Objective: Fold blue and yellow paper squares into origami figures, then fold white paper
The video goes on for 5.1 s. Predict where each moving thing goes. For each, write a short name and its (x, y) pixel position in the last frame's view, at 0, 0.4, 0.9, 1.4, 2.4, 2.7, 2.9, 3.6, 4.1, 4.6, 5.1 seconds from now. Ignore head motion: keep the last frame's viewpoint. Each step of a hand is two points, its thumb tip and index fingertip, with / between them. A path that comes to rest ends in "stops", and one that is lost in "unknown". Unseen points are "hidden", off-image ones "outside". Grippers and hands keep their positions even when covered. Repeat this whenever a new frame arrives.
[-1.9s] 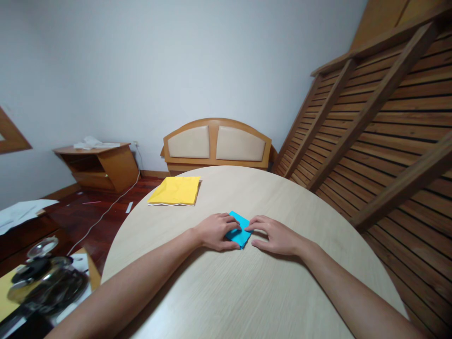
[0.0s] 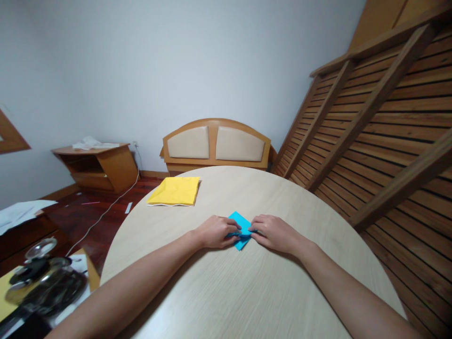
left hand: (237, 240)/(239, 238) (241, 234)/(236, 236) (236, 223)/(236, 213) (240, 233)/(249, 221) (235, 222)/(232, 208) (239, 226)/(236, 219) (237, 221)/(234, 225) (234, 212)/(231, 217) (236, 222)/(235, 221) (234, 224)/(235, 211) (233, 225)/(232, 209)
right hand: (251, 235)/(249, 235) (254, 231)/(254, 233) (251, 224)/(253, 229) (251, 225)/(252, 228) (250, 221)/(253, 227) (251, 226)/(252, 228) (254, 225)/(249, 224) (253, 221)/(250, 221) (250, 230)/(252, 233) (249, 232)/(241, 230) (246, 231)/(243, 227)

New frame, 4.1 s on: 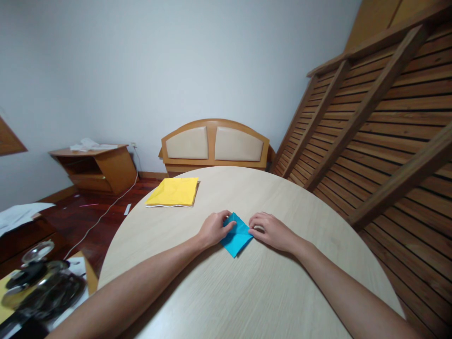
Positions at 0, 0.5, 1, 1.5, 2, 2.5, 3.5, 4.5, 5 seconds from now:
blue origami paper: (237, 234) (236, 235) (236, 236) (238, 241) (241, 235) (241, 227) (250, 238) (246, 211) (244, 220)
left hand: (235, 222)/(234, 222) (233, 225)/(233, 211) (232, 226)/(230, 210) (238, 222)/(239, 211) (239, 215)/(237, 224) (238, 212)/(235, 216) (243, 225)/(240, 230) (240, 215)/(230, 214) (231, 226)/(234, 225)
right hand: (249, 231)/(251, 233) (247, 232)/(239, 230) (245, 231)/(242, 227) (244, 228)/(241, 224) (246, 223)/(237, 214) (248, 217)/(244, 206) (246, 224)/(245, 217) (247, 219)/(247, 211) (253, 222)/(249, 222)

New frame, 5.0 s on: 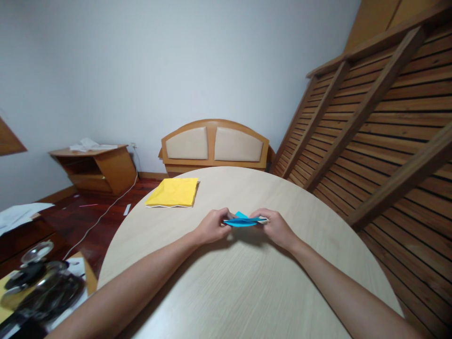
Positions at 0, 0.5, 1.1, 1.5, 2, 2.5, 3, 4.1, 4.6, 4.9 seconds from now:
blue origami paper: (244, 220) (243, 232) (244, 230) (243, 229) (242, 224) stops
left hand: (230, 227)/(234, 225) (228, 236)/(243, 231) (235, 238)/(239, 231) (236, 241)/(233, 240) (233, 229)/(234, 230) (234, 225)/(231, 228) (233, 226)/(230, 226) (236, 232)/(241, 227) (237, 232)/(243, 229) (238, 244)/(246, 233)
right hand: (253, 222)/(249, 222) (257, 237)/(241, 232) (249, 250)/(242, 232) (245, 245)/(241, 237) (243, 226)/(248, 232) (242, 223)/(246, 226) (244, 225)/(240, 217) (265, 223)/(254, 224) (245, 235)/(238, 220) (246, 231)/(238, 221)

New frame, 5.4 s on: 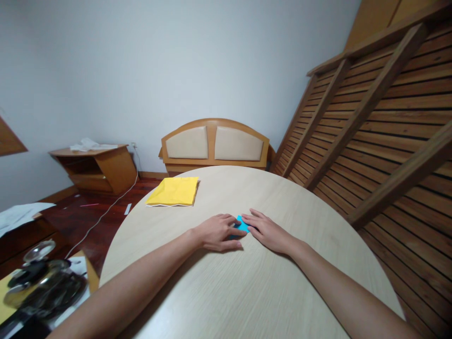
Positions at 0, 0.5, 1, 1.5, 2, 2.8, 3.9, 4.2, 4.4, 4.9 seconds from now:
left hand: (243, 249)/(247, 236) (240, 245)/(245, 238) (237, 240)/(228, 244) (236, 241)/(227, 244) unknown

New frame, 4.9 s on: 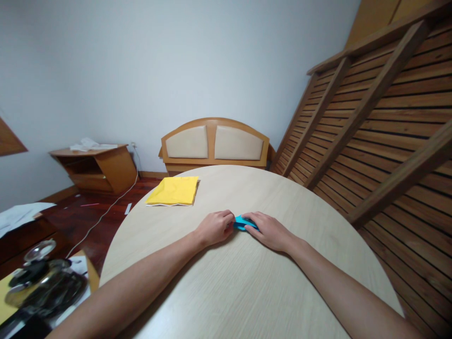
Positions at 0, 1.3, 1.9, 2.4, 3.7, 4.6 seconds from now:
left hand: (231, 226)/(234, 225) (228, 222)/(237, 212) (236, 222)/(243, 213) (238, 218)/(243, 215) (241, 221)/(241, 215) (241, 225)/(241, 220)
right hand: (246, 227)/(241, 220) (246, 225)/(244, 217) (245, 225)/(246, 217) (247, 230)/(242, 219) (247, 218)/(246, 208) (246, 218)/(245, 218)

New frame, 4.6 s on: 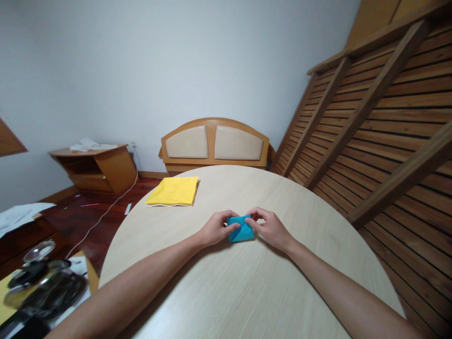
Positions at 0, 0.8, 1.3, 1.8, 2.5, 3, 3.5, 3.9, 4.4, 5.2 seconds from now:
blue origami paper: (241, 229) (243, 223) (245, 227) (247, 230) (248, 233) (244, 221) (245, 220) (244, 217) (243, 210) (246, 219)
left hand: (241, 225)/(241, 221) (238, 223)/(235, 227) (239, 223)/(238, 228) (241, 227)/(239, 233) (241, 228)/(240, 234) (237, 218)/(238, 223) (237, 219)/(236, 223) (237, 222)/(233, 231) (236, 216)/(235, 224) (239, 224)/(234, 233)
right hand: (246, 219)/(245, 219) (248, 216)/(247, 216) (245, 223)/(249, 227) (244, 223)/(253, 231) (248, 216)/(246, 223) (248, 219)/(248, 220) (247, 222)/(248, 221) (252, 210)/(251, 202) (248, 219)/(246, 206) (252, 212)/(251, 201)

